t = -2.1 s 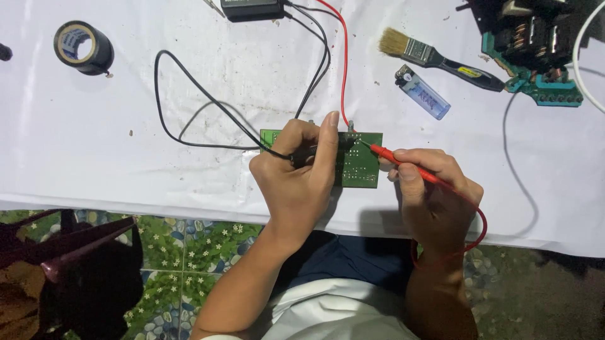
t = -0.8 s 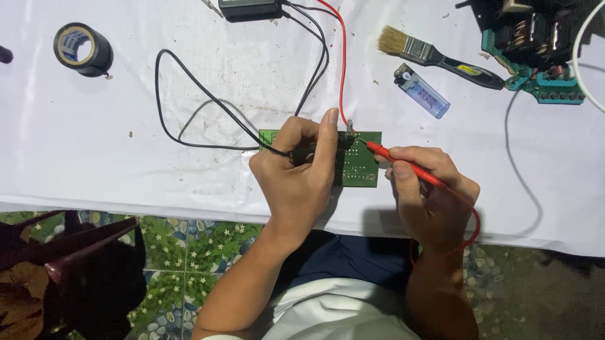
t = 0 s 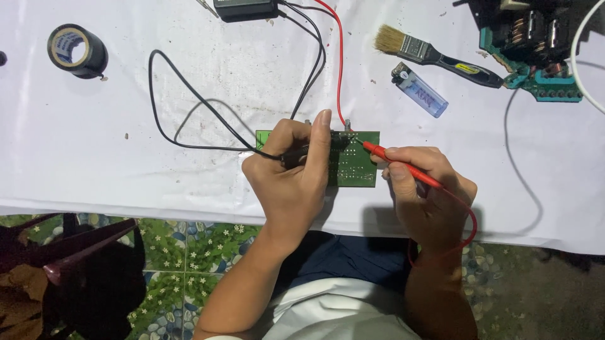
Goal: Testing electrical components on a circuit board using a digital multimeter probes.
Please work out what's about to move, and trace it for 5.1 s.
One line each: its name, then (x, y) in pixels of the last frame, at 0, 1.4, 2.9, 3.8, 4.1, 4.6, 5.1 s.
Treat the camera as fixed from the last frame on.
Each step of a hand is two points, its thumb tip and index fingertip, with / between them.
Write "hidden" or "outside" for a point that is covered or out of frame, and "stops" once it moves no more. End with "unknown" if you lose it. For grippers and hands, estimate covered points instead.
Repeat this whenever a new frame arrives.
red multimeter probe: (399, 163) (396, 164) (392, 166) (388, 165) stops
black multimeter probe: (314, 150) (312, 150) (307, 152) (303, 152) stops
left hand: (324, 118)/(316, 159) (322, 118)/(316, 156) (317, 118)/(314, 154) (313, 121)/(309, 155) (311, 120)/(308, 157) stops
right hand: (395, 161)/(399, 154) (395, 163)/(393, 156) (392, 164)/(388, 156) (385, 165)/(383, 156) (384, 165)/(382, 156) (386, 164)/(382, 156) (381, 168)/(377, 156)

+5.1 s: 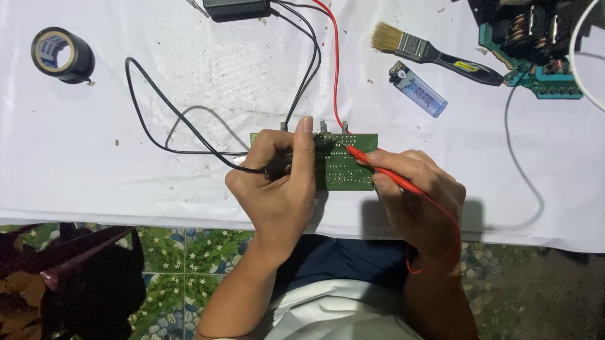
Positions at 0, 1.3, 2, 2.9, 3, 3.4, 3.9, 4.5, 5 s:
red multimeter probe: (383, 169) (379, 169) (378, 170) (377, 170) (377, 171) (377, 170) (377, 170) (397, 173) (397, 180)
black multimeter probe: (297, 159) (290, 160) (291, 159) (288, 160) (288, 160) (286, 160) (286, 159) (282, 170) (291, 177)
left hand: (303, 126)/(303, 160) (296, 125)/(298, 159) (298, 125)/(299, 158) (295, 126)/(298, 159) (295, 126)/(296, 159) (294, 125)/(297, 159) (293, 126)/(295, 160) (292, 133)/(292, 164) (306, 145)/(301, 177)
right hand: (380, 172)/(376, 161) (375, 177)/(374, 160) (379, 175)/(375, 161) (377, 179)/(377, 162) (376, 178)/(376, 162) (377, 177)/(376, 162) (376, 179)/(373, 161) (404, 176)/(394, 168) (409, 175)/(395, 173)

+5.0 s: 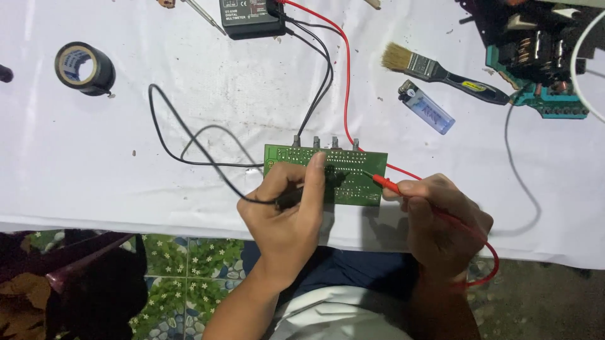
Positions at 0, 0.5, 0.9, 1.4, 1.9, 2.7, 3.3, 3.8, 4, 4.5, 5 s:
red multimeter probe: (406, 195) (406, 186) (405, 188) (405, 185) (405, 185) (401, 185) (400, 185) stops
black multimeter probe: (304, 191) (319, 187) (324, 188) (321, 188) (323, 187) (319, 187) stops
left hand: (319, 160)/(314, 191) (330, 158)/(325, 192) (336, 160)/(331, 188) (332, 160)/(326, 190) (334, 161)/(329, 189) (329, 159)/(325, 191) stops
right hand: (418, 190)/(404, 188) (413, 188)/(398, 183) (411, 185)/(397, 182) (410, 185)/(398, 178) (413, 185)/(397, 180) (410, 188)/(398, 182) (407, 186)/(396, 182) stops

